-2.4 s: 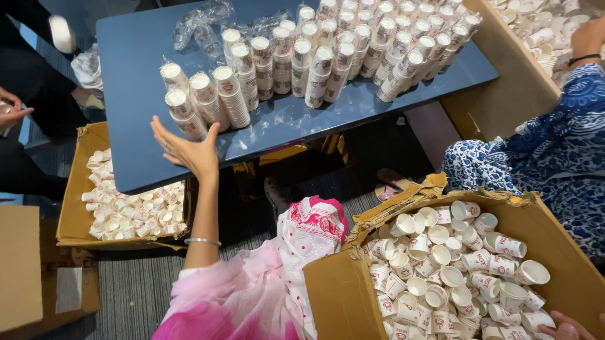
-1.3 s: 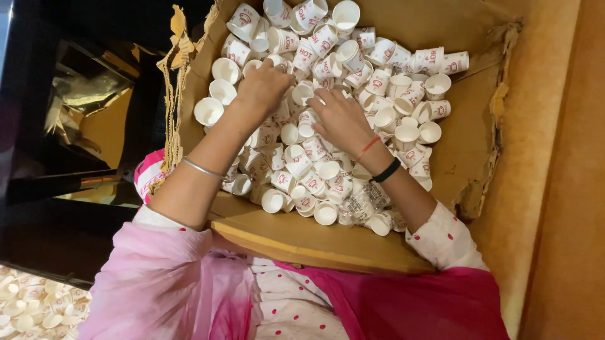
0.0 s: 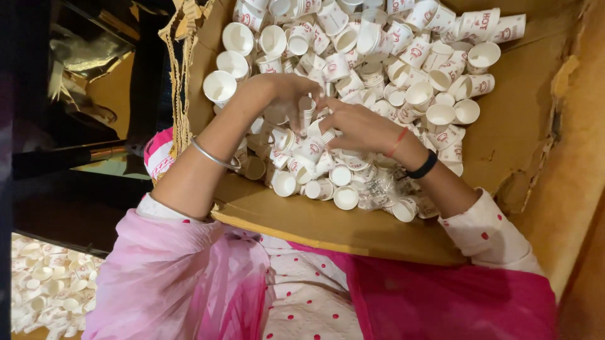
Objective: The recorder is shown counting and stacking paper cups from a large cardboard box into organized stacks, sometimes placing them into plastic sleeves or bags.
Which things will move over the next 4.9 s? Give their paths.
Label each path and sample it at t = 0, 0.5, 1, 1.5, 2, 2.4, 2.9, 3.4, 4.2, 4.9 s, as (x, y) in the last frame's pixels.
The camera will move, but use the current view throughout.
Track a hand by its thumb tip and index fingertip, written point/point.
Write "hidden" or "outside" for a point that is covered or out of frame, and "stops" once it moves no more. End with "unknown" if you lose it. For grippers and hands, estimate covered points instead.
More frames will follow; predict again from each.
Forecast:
tall stack of white paper cups: (306, 106) (303, 67) (319, 53) (301, 48) (302, 88) (301, 87) (299, 95) (288, 76) (297, 86) (293, 81)
short stack of paper cups: hidden (352, 68) (337, 41) hidden hidden hidden hidden hidden hidden hidden
short stack of paper cups: hidden hidden hidden hidden hidden (349, 62) (326, 75) hidden hidden hidden
white paper cup with red print: hidden hidden hidden hidden hidden hidden hidden hidden (383, 73) (342, 70)
left hand: (295, 133)/(316, 102) (322, 75)/(338, 49) (333, 75)/(342, 52) (325, 23)/(328, 39) (332, 78)/(322, 88) (325, 97)/(327, 71) (335, 86)/(338, 76) (323, 64)/(321, 68) (329, 71)/(326, 73) (324, 89)/(329, 76)
right hand: (329, 149)/(326, 136) (356, 73)/(369, 71) (352, 53)/(344, 64) (304, 127)/(300, 108) (329, 154)/(326, 146) (363, 66)/(362, 72) (343, 81)/(337, 75) (288, 170)/(264, 143) (372, 103)/(364, 75) (350, 82)/(354, 67)

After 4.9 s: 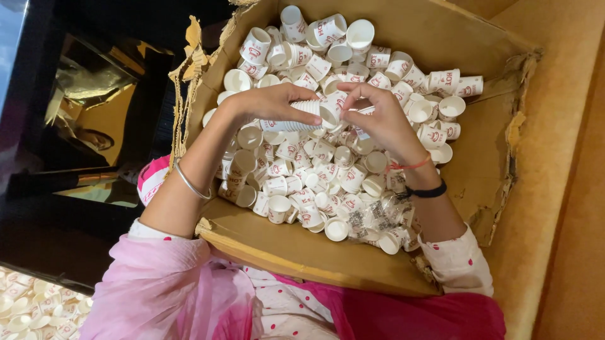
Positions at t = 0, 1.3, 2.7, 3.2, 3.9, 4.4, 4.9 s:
tall stack of white paper cups: (291, 116) (300, 121) (291, 87) (294, 92) (298, 99) (294, 106) (294, 105)
short stack of paper cups: hidden hidden hidden (369, 63) (336, 80) hidden hidden
left hand: (318, 124)/(323, 114) (322, 117)/(323, 122) (310, 57)/(319, 67) (315, 70)/(322, 72) (321, 87)/(328, 91) (322, 90)/(329, 88) (324, 88)/(327, 84)
right hand: (341, 119)/(345, 107) (338, 118)/(331, 98) (324, 133)/(322, 128) (372, 86)/(376, 82) (354, 87)/(346, 85) (344, 104)/(342, 82) (355, 125)/(366, 95)

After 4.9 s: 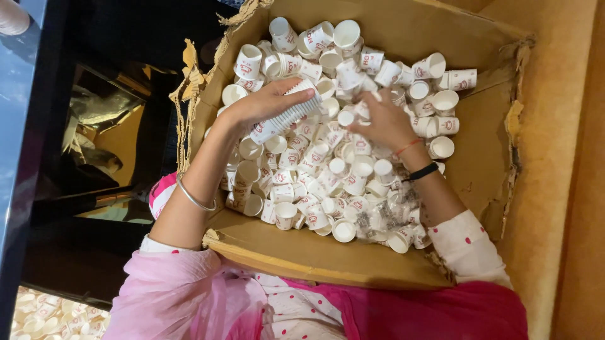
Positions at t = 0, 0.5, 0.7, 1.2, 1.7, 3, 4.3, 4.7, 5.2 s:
short stack of paper cups: hidden hidden hidden (326, 104) (338, 88) hidden hidden hidden hidden
left hand: (313, 94)/(318, 90) (311, 95)/(313, 91) (311, 95)/(311, 91) (312, 101)/(317, 99) (312, 102)/(318, 96) (297, 69)/(306, 103) (306, 84)/(315, 103) (304, 79)/(316, 98) (307, 84)/(316, 90)
right hand: (350, 129)/(359, 98) (308, 190)/(292, 165) (334, 132)/(331, 115) (321, 127)/(324, 123) (352, 92)/(350, 95) (339, 151)/(329, 137) (334, 101)/(332, 90) (314, 125)/(323, 78) (324, 119)/(320, 85)

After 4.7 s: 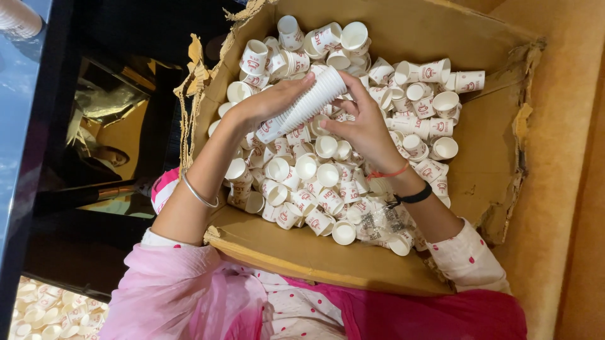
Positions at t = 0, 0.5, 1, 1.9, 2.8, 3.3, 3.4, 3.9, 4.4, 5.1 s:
tall stack of white paper cups: (302, 105) (295, 116) (289, 121) (295, 118) (292, 117) (291, 109) (286, 97) (301, 106) (319, 114) (376, 78)
clear printed plastic sleeve: (386, 219) (386, 219) (386, 219) (386, 219) (380, 215) (352, 189) (339, 148) (301, 179) (298, 177) (297, 163)
white paper cup with red print: (325, 146) (325, 146) (325, 145) (347, 83) hidden hidden hidden hidden hidden hidden
left hand: (312, 75)/(324, 95) (316, 81)/(324, 87) (318, 90)/(321, 90) (321, 90)/(334, 83) (321, 88)/(329, 89) (314, 77)/(322, 75) (307, 62)/(315, 59) (310, 63)/(310, 55) (325, 77)/(321, 63) (309, 128)/(298, 122)
right hand: (322, 122)/(332, 75) (332, 117)/(328, 82) (348, 147)/(331, 141) (363, 87)/(352, 95) (375, 200)/(366, 196) (343, 179)/(337, 175) (346, 135)/(344, 130) (304, 151)/(346, 63) (309, 142)/(351, 62) (355, 105)/(414, 41)

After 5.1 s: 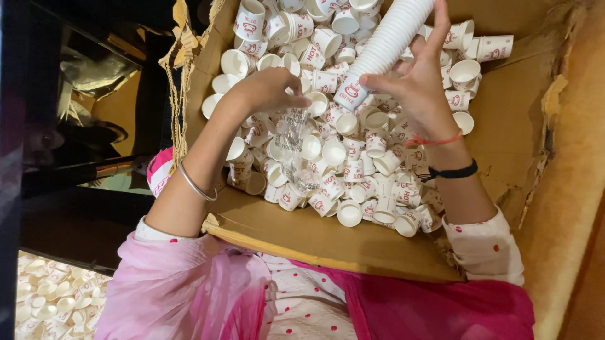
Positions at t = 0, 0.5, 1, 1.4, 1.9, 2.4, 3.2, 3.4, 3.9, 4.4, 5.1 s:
tall stack of white paper cups: (388, 45) (389, 46) (435, 23) (431, 27) (432, 28) (409, 43) (337, 59) (337, 73) (339, 89) (343, 86) (317, 125)
clear printed plastic sleeve: (295, 146) (297, 150) (325, 38) (328, 64) (333, 97) (342, 111) (337, 113) (337, 116) (343, 98) (347, 87) (322, 124)
left hand: (310, 105)/(298, 98) (304, 109)/(301, 116) (306, 36)/(309, 22) (313, 48)/(313, 41) (334, 70)/(338, 61) (334, 101)/(349, 67) (330, 104)/(349, 62) (328, 109)/(349, 61) (331, 108)/(364, 55) (341, 115)/(355, 45) (345, 109)/(345, 65)
right hand: (362, 78)/outside (360, 80)/outside (403, 60)/(514, 13) (394, 67)/(516, 23) (382, 58)/(539, 15) (360, 84)/(503, 42) (342, 93)/(360, 49) (360, 95)/(346, 77) (352, 120)/(345, 96) (354, 86)/(357, 85) (345, 94)/(355, 33)

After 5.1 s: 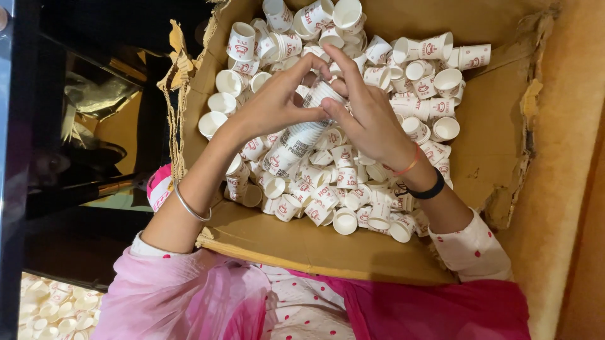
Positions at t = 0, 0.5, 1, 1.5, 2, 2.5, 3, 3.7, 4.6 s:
tall stack of white paper cups: (302, 130) (311, 95) (329, 38) (329, 75) (311, 68) (298, 49) (325, 82) (315, 109) (324, 104)
clear printed plastic sleeve: (302, 130) (311, 95) (329, 38) (329, 75) (311, 68) (298, 49) (325, 82) (315, 103) (325, 98)
left hand: (329, 113)/(327, 71) (308, 70)/(300, 70) (279, 37)/(278, 49) (312, 124)/(318, 71) (288, 108)/(285, 74) (303, 78)/(306, 67) (309, 77)/(314, 111) (314, 111)/(318, 88) (320, 129)/(320, 109)
right hand: (327, 99)/(331, 41) (497, 21)/(552, 3) (394, 45)/(406, 21) (358, 70)/(362, 47) (342, 108)/(344, 64) (318, 117)/(324, 74) (349, 92)/(340, 70) (326, 107)/(327, 93) (336, 115)/(336, 109)

